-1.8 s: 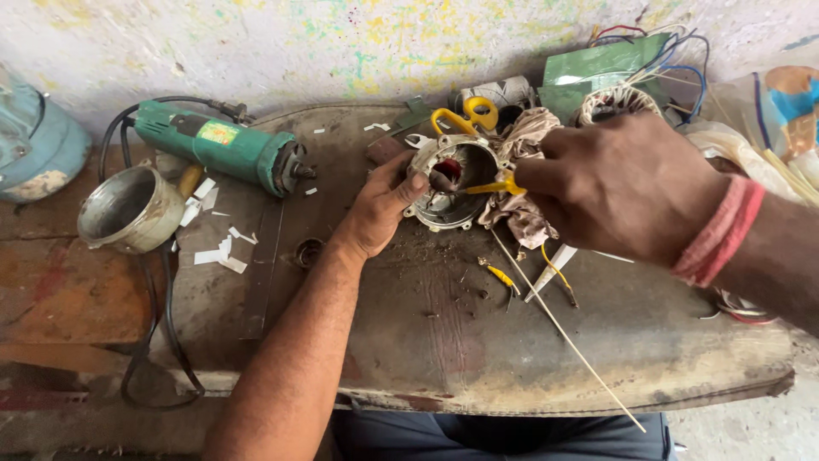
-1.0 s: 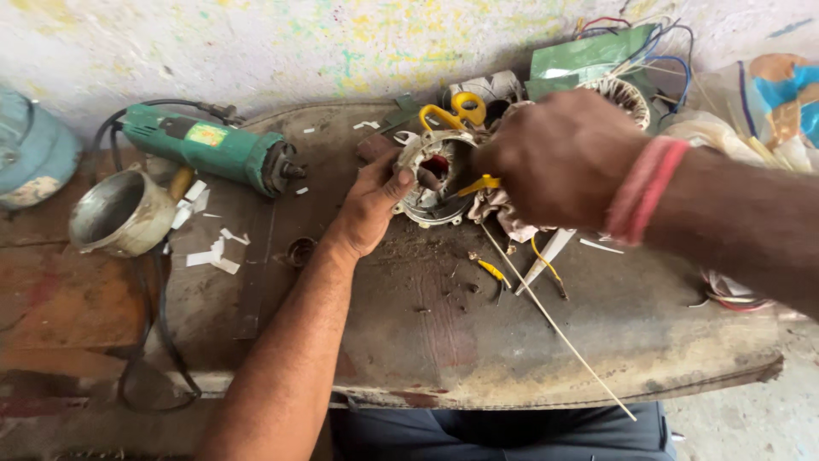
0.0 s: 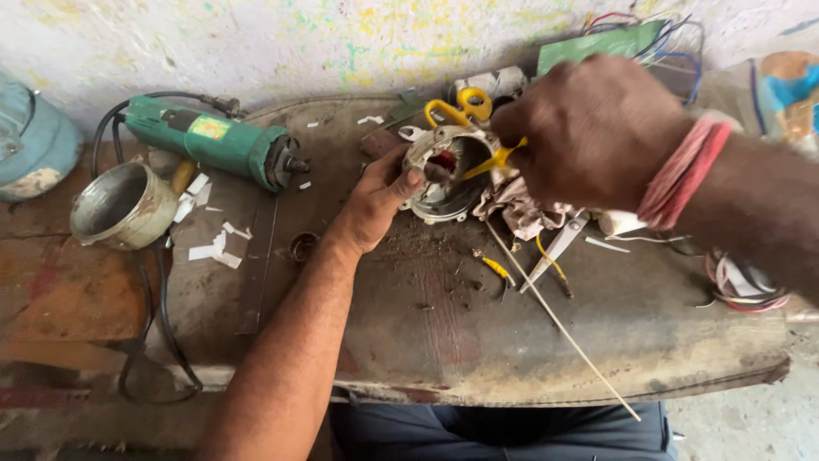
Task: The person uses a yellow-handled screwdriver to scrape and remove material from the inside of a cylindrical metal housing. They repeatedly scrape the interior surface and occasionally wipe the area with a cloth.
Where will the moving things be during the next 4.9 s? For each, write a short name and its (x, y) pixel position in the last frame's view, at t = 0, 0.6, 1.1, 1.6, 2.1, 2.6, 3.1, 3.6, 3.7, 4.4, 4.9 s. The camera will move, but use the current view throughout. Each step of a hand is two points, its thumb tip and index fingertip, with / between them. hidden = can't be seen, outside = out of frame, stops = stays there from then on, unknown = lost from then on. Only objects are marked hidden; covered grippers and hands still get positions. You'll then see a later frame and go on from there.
yellow-handled screwdriver: (499, 158) (496, 167) (461, 161) (490, 140) (500, 166) (506, 156) (499, 160) (493, 171) (487, 175) (713, 218) (547, 200)
left hand: (416, 173)/(438, 155) (415, 170)/(435, 155) (408, 172)/(429, 154) (411, 174)/(432, 156) (416, 172)/(434, 154) (415, 170)/(433, 149) (417, 171)/(438, 151) (415, 171)/(437, 150) (414, 172)/(436, 153) (404, 172)/(416, 141) (414, 174)/(431, 136)
right hand: (519, 141)/(500, 141) (521, 154)/(502, 145) (485, 140)/(465, 130) (496, 121)/(478, 114) (518, 161)/(533, 153) (518, 148)/(525, 138) (518, 149)/(524, 138) (505, 152)/(520, 147) (507, 161)/(524, 159) (724, 245)/(701, 239) (577, 214)/(585, 204)

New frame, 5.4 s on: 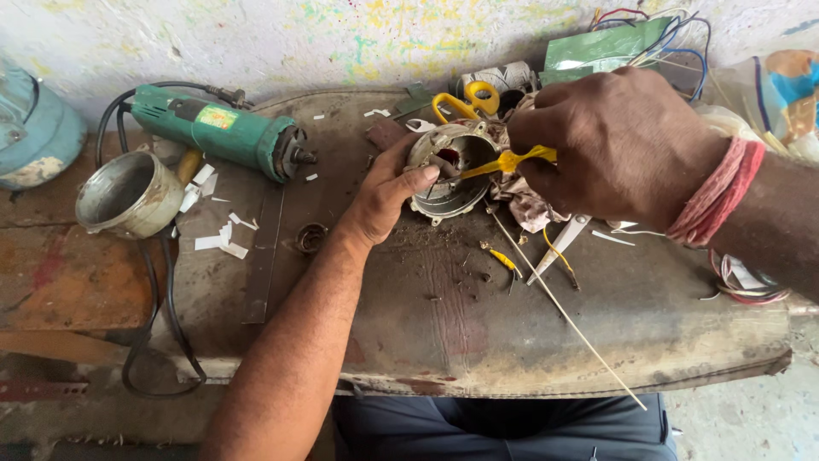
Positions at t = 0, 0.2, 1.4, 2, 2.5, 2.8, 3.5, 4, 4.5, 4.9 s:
yellow-handled screwdriver: (505, 161) (503, 159) (523, 163) (507, 172) (520, 178) (524, 177) (507, 164) (501, 157) (512, 158) (506, 172)
left hand: (433, 172)/(448, 139) (434, 172)/(449, 138) (432, 170)/(452, 140) (434, 168)/(452, 143) (418, 164)/(445, 135) (417, 158)/(445, 133) (417, 159)/(448, 137) (421, 156)/(448, 133) (424, 162)/(451, 134) (422, 163)/(451, 139)
right hand: (524, 159)/(530, 145) (523, 155)/(532, 143) (540, 161)/(563, 155) (530, 162)/(536, 155) (539, 167)/(556, 168) (544, 175)/(564, 165) (536, 158)/(537, 151) (508, 136)/(502, 135) (531, 150)/(549, 134) (523, 165)/(531, 153)

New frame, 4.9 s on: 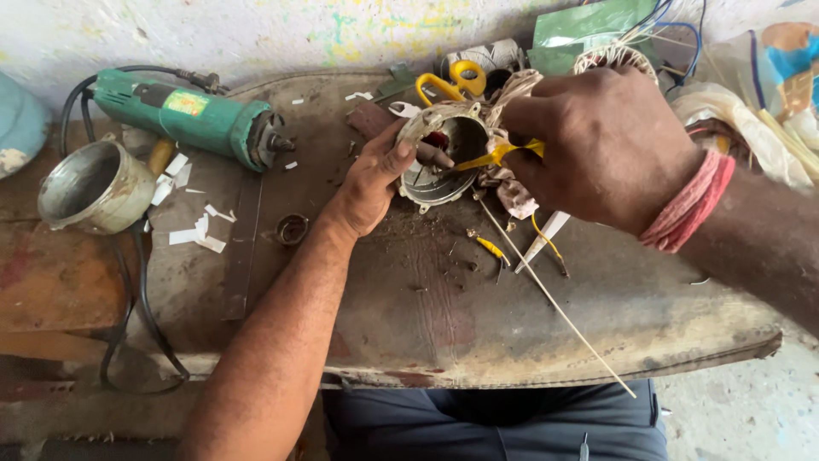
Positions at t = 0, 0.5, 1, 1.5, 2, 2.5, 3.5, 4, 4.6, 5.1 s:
yellow-handled screwdriver: (495, 155) (495, 157) (505, 150) (512, 207) (610, 192) (558, 191) (479, 121) (413, 103) (577, 181) (522, 128)
round metal motor housing with center hole: (442, 154) (444, 153) (438, 150) (436, 149) (439, 148) (436, 154) (432, 131) (445, 167) (441, 155) (446, 155)
left hand: (407, 146)/(439, 120) (409, 143)/(441, 117) (403, 130)/(437, 112) (395, 123)/(425, 115) (394, 121)/(402, 108) (411, 132)/(403, 104) (392, 143)/(370, 82) (412, 143)/(421, 105) (413, 142)/(430, 123) (413, 140)/(435, 122)
right hand: (513, 148)/(522, 134) (504, 148)/(520, 134) (532, 129)/(554, 123) (541, 236)/(540, 218) (655, 225)/(653, 196) (599, 228)/(593, 199) (483, 176)/(493, 166) (462, 123)/(473, 104) (606, 183)/(607, 174) (540, 130)/(549, 118)

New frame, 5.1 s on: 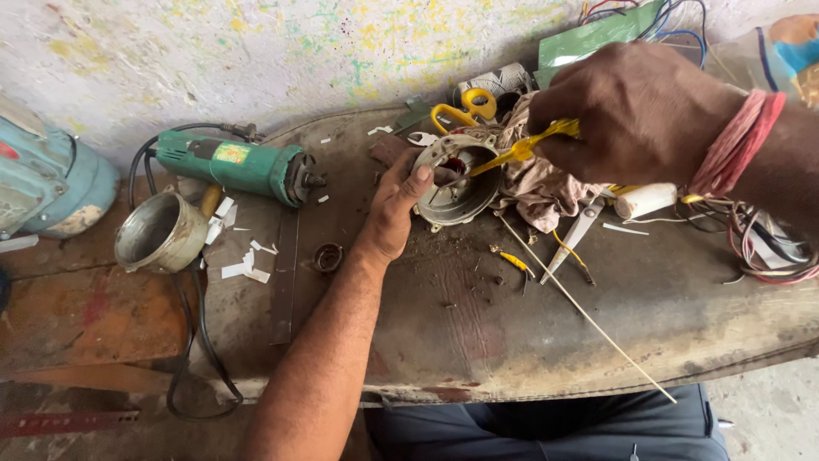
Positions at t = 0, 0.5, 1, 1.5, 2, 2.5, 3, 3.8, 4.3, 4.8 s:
yellow-handled screwdriver: (520, 150) (523, 149) (520, 151) (524, 150) (512, 167) (534, 149) (529, 156) (518, 179) (544, 174) (541, 181)
right hand: (536, 150)/(544, 138) (545, 146)/(537, 135) (550, 143)/(542, 130) (552, 147)/(541, 129) (532, 157)/(537, 159) (566, 142)/(573, 132) (556, 150)/(555, 136) (544, 179)/(548, 169) (575, 175)/(579, 162) (569, 180)/(587, 171)

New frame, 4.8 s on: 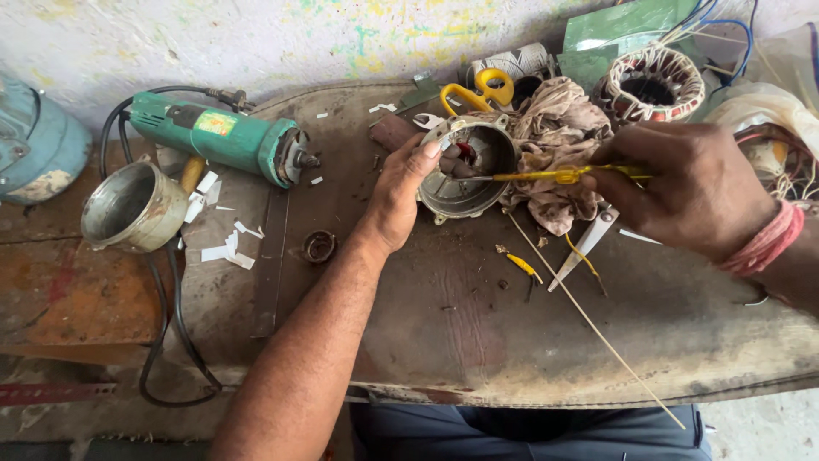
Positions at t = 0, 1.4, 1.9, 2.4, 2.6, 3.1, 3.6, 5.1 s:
yellow-handled screwdriver: (561, 175) (558, 172) (549, 158) (539, 170) (534, 173) (691, 196) (700, 253) (493, 159)
left hand: (430, 144)/(462, 135) (438, 143)/(461, 137) (436, 143)/(461, 138) (441, 146)/(461, 148) (434, 144)/(454, 137) (424, 145)/(449, 134) (416, 143)/(446, 133) (435, 155)/(457, 135)
right hand: (594, 177)/(614, 168) (590, 177)/(610, 165) (579, 161)/(612, 148) (561, 163)/(580, 156) (565, 170)/(578, 158) (741, 221)/(747, 202) (757, 316)/(732, 284) (535, 151)/(539, 136)

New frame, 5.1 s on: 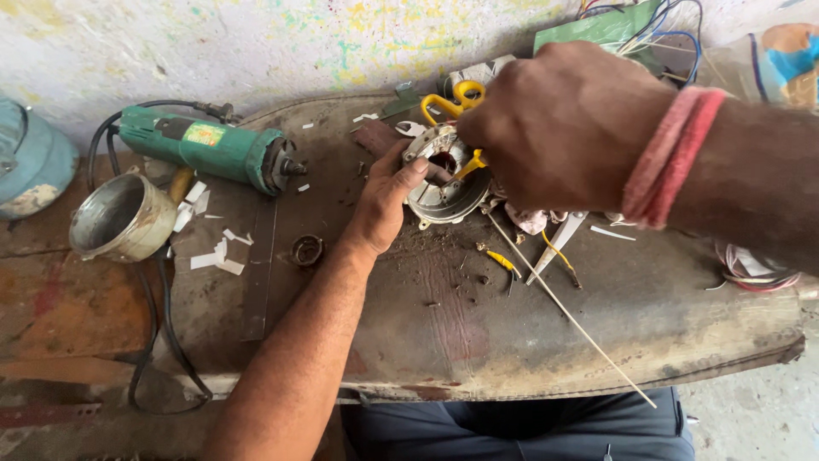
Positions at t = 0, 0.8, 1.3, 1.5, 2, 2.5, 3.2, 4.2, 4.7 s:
yellow-handled screwdriver: (475, 161) (524, 163) (516, 162) (513, 159) (507, 159) (526, 190) (530, 158) (511, 135) (523, 132)
right hand: (511, 154)/(515, 140) (549, 164)/(558, 154) (546, 161)/(560, 148) (538, 156)/(553, 143) (523, 138)/(527, 132) (537, 205)/(541, 190) (560, 163)/(560, 147) (537, 131)/(520, 117) (549, 128)/(531, 110)

